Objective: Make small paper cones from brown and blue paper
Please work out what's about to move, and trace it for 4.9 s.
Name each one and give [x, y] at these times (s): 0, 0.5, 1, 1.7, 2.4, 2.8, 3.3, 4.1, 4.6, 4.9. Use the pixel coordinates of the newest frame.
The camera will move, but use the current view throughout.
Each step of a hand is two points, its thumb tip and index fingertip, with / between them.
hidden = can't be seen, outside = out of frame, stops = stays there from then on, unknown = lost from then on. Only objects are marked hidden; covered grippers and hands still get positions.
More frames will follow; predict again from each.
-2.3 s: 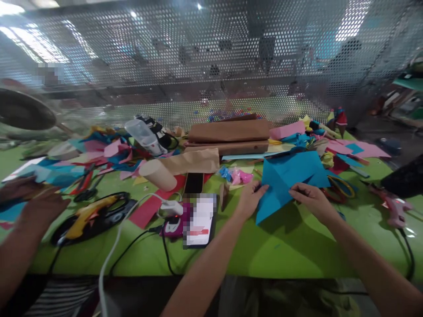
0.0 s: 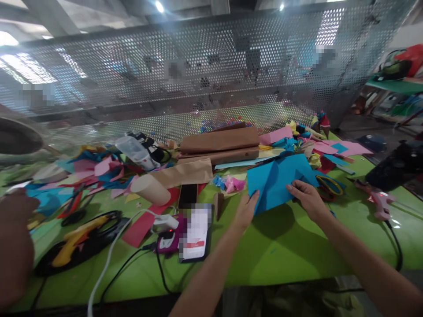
blue paper square with fold: [271, 187] [275, 208] [285, 235] [284, 236] [285, 232] stops
left hand: [260, 192]/[262, 188] [268, 213]/[255, 193] [261, 255]/[282, 246] [276, 262]/[274, 258] [267, 236]/[261, 223] [267, 235]/[262, 229] [265, 233]/[264, 233] [267, 234]/[266, 231] [276, 257]/[284, 240] [285, 271]/[288, 245]
right hand: [286, 186]/[296, 194] [305, 214]/[287, 205] [313, 247]/[296, 245] [307, 242]/[313, 249] [303, 228]/[299, 213] [304, 232]/[296, 229] [302, 231]/[295, 225] [302, 231]/[295, 225] [301, 229]/[294, 224] [305, 229]/[298, 220]

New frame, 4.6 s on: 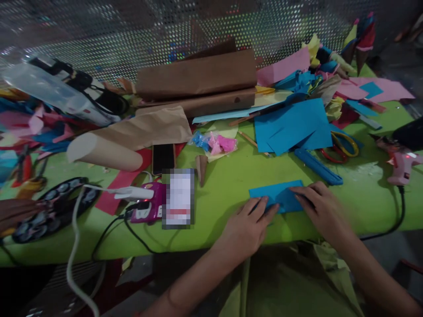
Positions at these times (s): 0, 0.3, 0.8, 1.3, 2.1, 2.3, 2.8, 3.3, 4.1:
blue paper square with fold: [278, 197] [277, 198] [279, 196] [279, 198] [276, 203] [280, 205] [280, 210] [273, 216] [288, 204]
left hand: [266, 223]/[277, 207] [274, 235]/[281, 211] [273, 237]/[277, 211] [263, 241]/[272, 214] [272, 220]/[270, 194] [280, 213]/[280, 185] [275, 210]/[280, 196] [276, 210]/[273, 200] [290, 193]/[287, 187]
right hand: [298, 196]/[290, 189] [303, 198]/[296, 187] [289, 236]/[280, 214] [302, 233]/[296, 214] [299, 234]/[296, 216] [296, 237]/[292, 222] [303, 221]/[306, 201] [299, 217]/[298, 199] [308, 200]/[311, 181]

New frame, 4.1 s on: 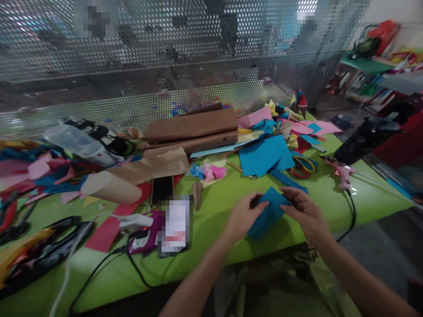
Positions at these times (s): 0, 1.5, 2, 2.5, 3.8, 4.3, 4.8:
blue paper square with fold: [268, 212] [254, 195] stops
scissors with red and yellow handles: [300, 162] [324, 185] [311, 189] [296, 194] stops
left hand: [268, 202]/[267, 199] [251, 180]/[247, 188] [252, 181]/[249, 187] [252, 183]/[249, 189] [253, 183]/[248, 191] [253, 183]/[247, 191] [254, 184]/[251, 189]
right hand: [281, 205]/[281, 191] [329, 193]/[315, 181] unknown

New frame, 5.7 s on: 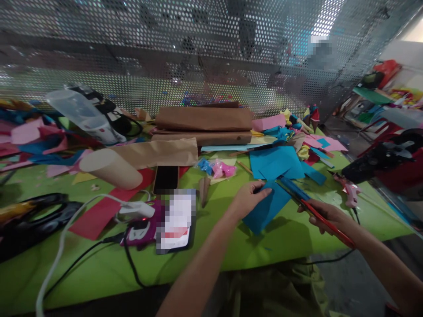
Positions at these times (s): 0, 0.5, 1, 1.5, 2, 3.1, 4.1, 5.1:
blue paper square with fold: [266, 208] [264, 211] [265, 214] [266, 214] [266, 214] [264, 212] [271, 208] [266, 239]
scissors with red and yellow handles: [307, 206] [305, 207] [303, 208] [302, 208] [301, 208] [320, 184] [318, 182] [318, 182]
left hand: [272, 189]/[269, 195] [272, 190]/[267, 196] [273, 194]/[269, 201] [274, 194]/[272, 200] [275, 195]/[271, 201] [272, 200]/[273, 185] [249, 217]/[259, 216] [249, 251]/[264, 250]

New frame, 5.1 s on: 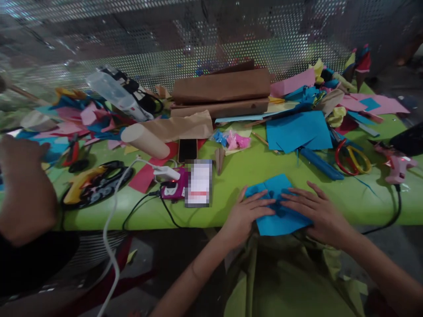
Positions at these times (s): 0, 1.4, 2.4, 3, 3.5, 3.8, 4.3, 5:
blue paper square with fold: [278, 206] [273, 194] stops
left hand: [259, 214]/[275, 214] [250, 192]/[248, 189] [248, 190]/[251, 191] [248, 190]/[251, 191] [248, 191]/[252, 191] [249, 192]/[254, 189] [268, 215]/[275, 196] [272, 223]/[274, 197]
right hand: [304, 217]/[282, 205] [291, 197]/[283, 189] [291, 193]/[283, 186] [290, 192]/[284, 183] [290, 191]/[283, 183] [288, 192]/[284, 183] [288, 192]/[283, 183] [289, 222]/[280, 204]

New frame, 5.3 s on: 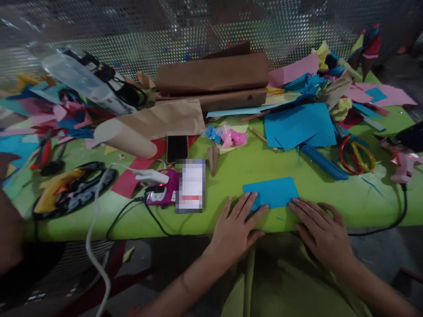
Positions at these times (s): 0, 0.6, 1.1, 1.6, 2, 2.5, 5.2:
blue paper square with fold: [271, 193] [271, 194] [270, 194] [271, 193] [270, 192] [276, 146] [278, 146]
left hand: [263, 231]/[267, 206] [246, 231]/[249, 210] [250, 229]/[251, 210] [265, 204]/[264, 181] [266, 197]/[258, 184] [270, 157]/[264, 161] [268, 141]/[265, 137]
right hand: [300, 222]/[291, 206] [298, 221]/[290, 204] [296, 216]/[285, 199] [298, 205]/[288, 197] [328, 170]/[316, 161] [308, 137]/[304, 135] [300, 145]/[283, 143]

